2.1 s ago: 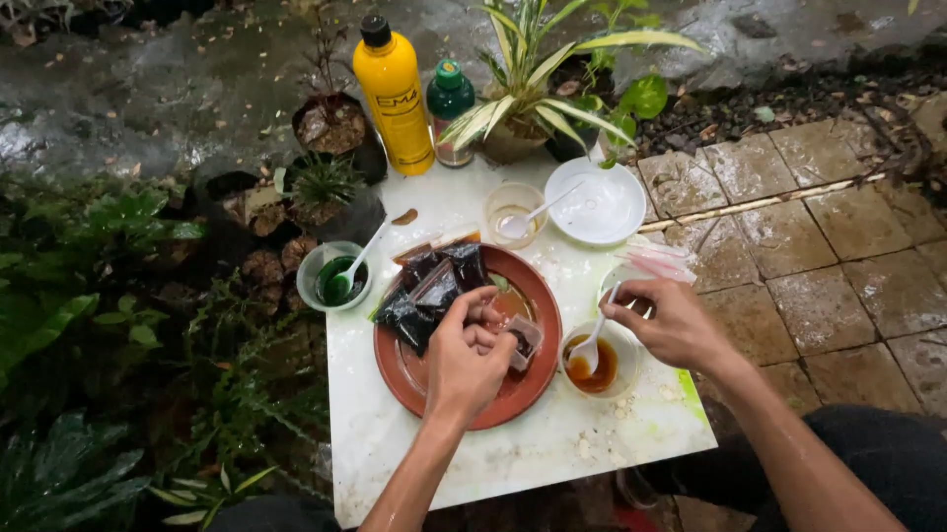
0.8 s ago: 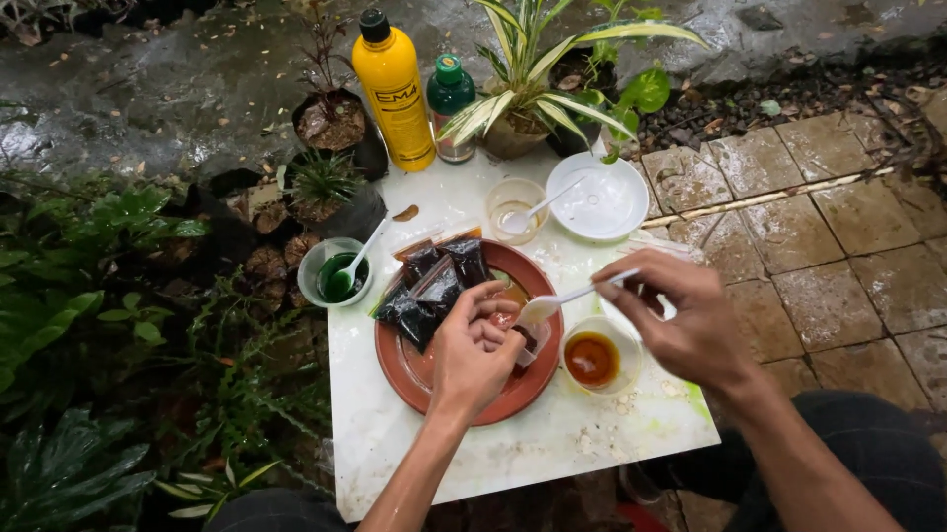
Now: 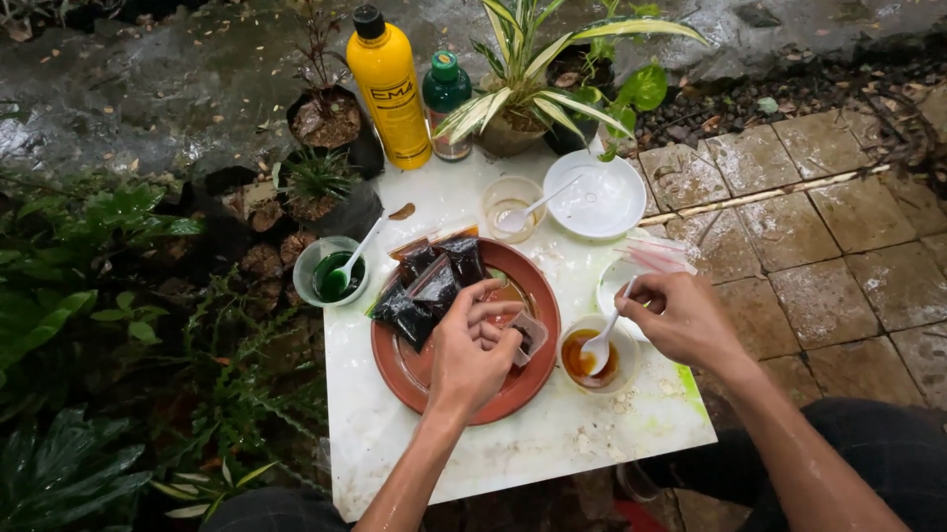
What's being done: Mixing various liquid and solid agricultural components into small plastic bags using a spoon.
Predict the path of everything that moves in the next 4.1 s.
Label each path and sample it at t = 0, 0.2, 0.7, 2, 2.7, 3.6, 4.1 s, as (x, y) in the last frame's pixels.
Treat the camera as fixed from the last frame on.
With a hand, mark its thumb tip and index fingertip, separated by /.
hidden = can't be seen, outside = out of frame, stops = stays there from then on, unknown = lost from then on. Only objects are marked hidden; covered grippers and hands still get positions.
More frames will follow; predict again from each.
white plastic spoon: (607, 331) (599, 327) (607, 312) (613, 285) (598, 330) (608, 286) (569, 300)
right hand: (619, 309)/(620, 306) (609, 304)/(612, 304) (631, 284)/(626, 288) (644, 264)/(638, 267) (608, 306)/(608, 305) (641, 259)/(633, 262) (601, 298)/(595, 289)

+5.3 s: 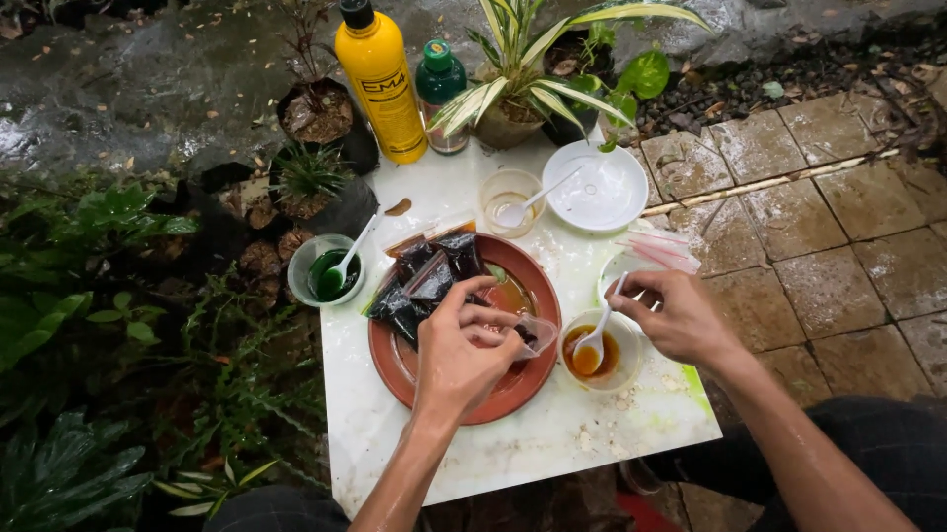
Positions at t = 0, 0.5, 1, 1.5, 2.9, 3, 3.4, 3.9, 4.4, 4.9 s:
white plastic spoon: (601, 325) (612, 315) (573, 286) (612, 289) (612, 298) (605, 290) (563, 300) (617, 296) (605, 314) (609, 321)
right hand: (612, 304)/(612, 300) (635, 279)/(630, 281) (602, 270)/(598, 257) (648, 276)/(633, 260) (642, 261)/(636, 259) (639, 257)/(633, 253) (585, 292)/(580, 282) (646, 274)/(635, 263) (615, 297)/(615, 292) (624, 291)/(620, 296)

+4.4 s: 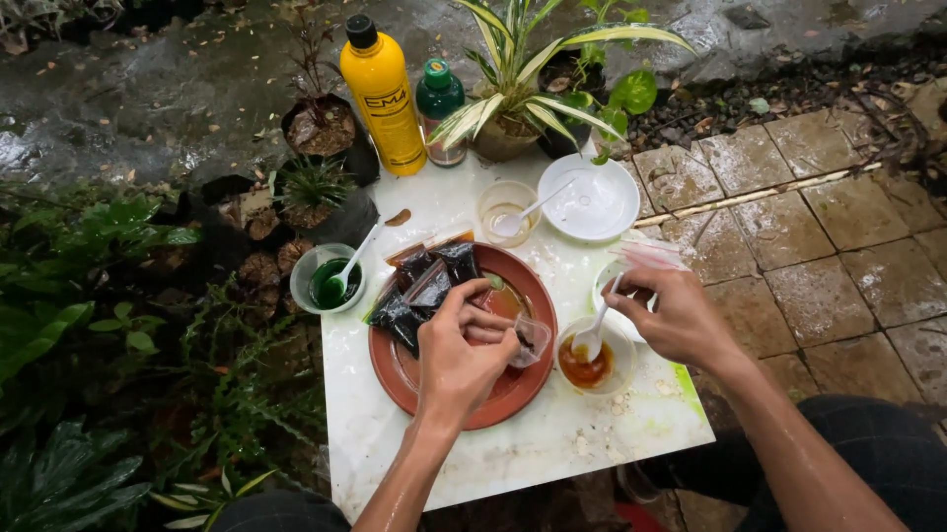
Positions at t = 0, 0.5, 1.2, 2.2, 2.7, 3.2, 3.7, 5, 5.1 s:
white plastic spoon: (599, 319) (603, 326) (574, 294) (616, 324) (594, 329) (603, 311) (560, 299) (596, 333) (600, 329)
right hand: (609, 302)/(609, 297) (617, 297)/(613, 302) (606, 282)/(599, 274) (636, 303)/(632, 294) (608, 308)/(607, 306) (630, 281)/(623, 282) (590, 297)/(587, 292) (619, 311)/(614, 310) (621, 301)/(617, 303)

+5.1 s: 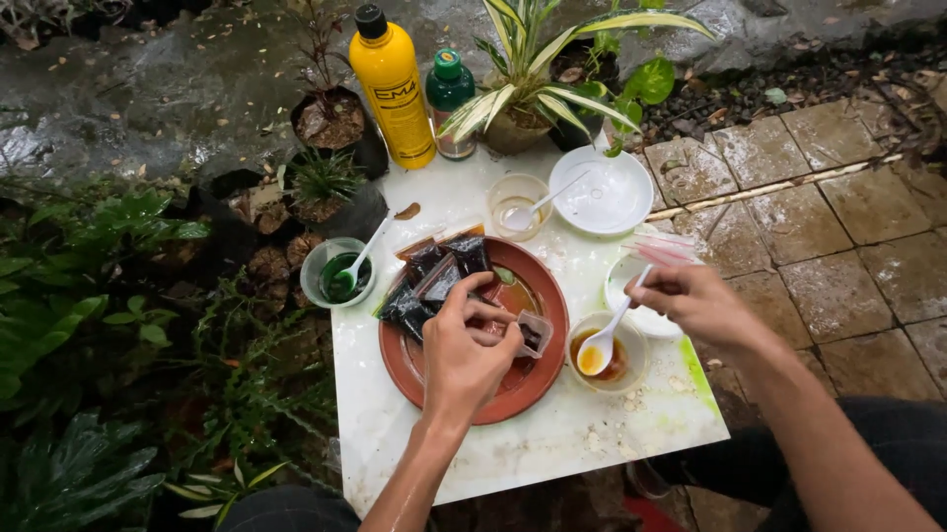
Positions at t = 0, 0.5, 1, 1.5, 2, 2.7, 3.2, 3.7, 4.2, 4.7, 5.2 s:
white plastic spoon: (613, 325) (606, 285) (570, 303) (624, 304) (620, 314) (623, 306) (572, 302) (624, 304) (611, 327) (616, 307) (572, 295)
left hand: (509, 332)/(492, 277) (514, 325)/(496, 275) (513, 332)/(493, 277) (515, 340)/(502, 298) (512, 343)/(515, 337) (514, 334)/(521, 331) stops
right hand: (635, 297)/(630, 298) (645, 260)/(635, 252) (595, 302)/(583, 298) (652, 287)/(649, 281) (640, 305)/(635, 292) (655, 280)/(643, 271) (597, 300)/(592, 293) (651, 286)/(643, 277) (623, 307)/(626, 307) (644, 281)/(637, 277) (605, 290)/(596, 282)

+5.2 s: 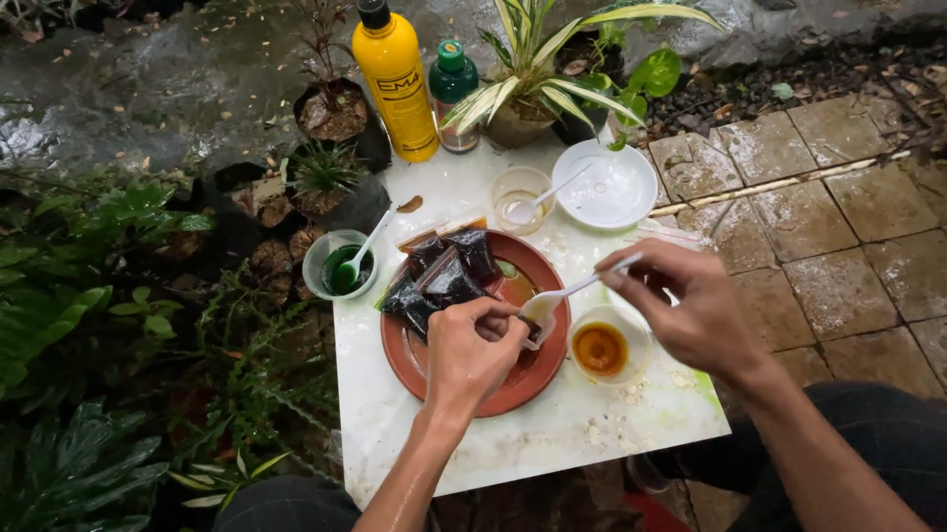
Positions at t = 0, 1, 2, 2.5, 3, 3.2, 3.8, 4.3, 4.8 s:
white plastic spoon: (574, 288) (613, 299) (619, 309) (582, 284) (627, 292) (621, 309) (612, 306) (623, 315) (599, 280)
right hand: (607, 284)/(599, 276) (629, 289)/(626, 283) (642, 277)/(635, 282) (617, 278)/(609, 264) (662, 278)/(650, 265) (639, 296)/(637, 293) (633, 293)/(629, 282) (652, 285)/(644, 289) (645, 261)/(635, 253)

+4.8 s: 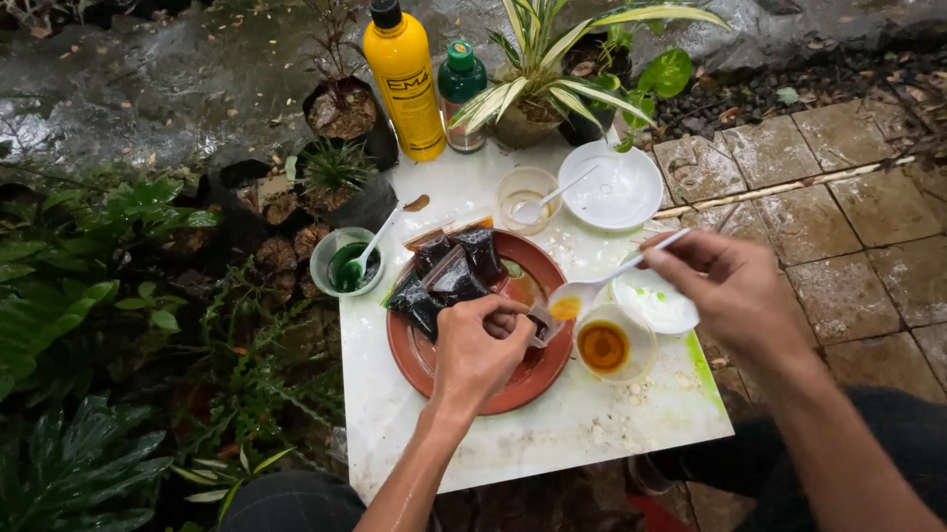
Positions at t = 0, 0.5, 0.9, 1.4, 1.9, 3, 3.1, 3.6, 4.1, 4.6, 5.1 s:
white plastic spoon: (607, 279) (640, 278) (622, 302) (613, 331) (627, 304) (637, 320) (637, 327) (614, 323) (626, 298) (581, 299) (632, 302)
left hand: (520, 324)/(532, 318) (516, 321)/(528, 319) (516, 324)/(524, 317) (518, 324)/(526, 318) (521, 324)/(531, 319) (518, 321)/(528, 322) (518, 322)/(528, 323) (522, 329)/(527, 322) (528, 321)/(532, 318) (521, 321)/(525, 312) (516, 315)/(518, 296)
right hand: (653, 261)/(642, 253) (680, 269)/(670, 263) (642, 290)/(639, 278) (637, 304)/(630, 301) (658, 274)/(646, 264) (656, 297)/(654, 291) (653, 302)/(652, 306) (632, 297)/(629, 296) (664, 275)/(650, 256) (611, 310)/(602, 292) (661, 290)/(659, 280)

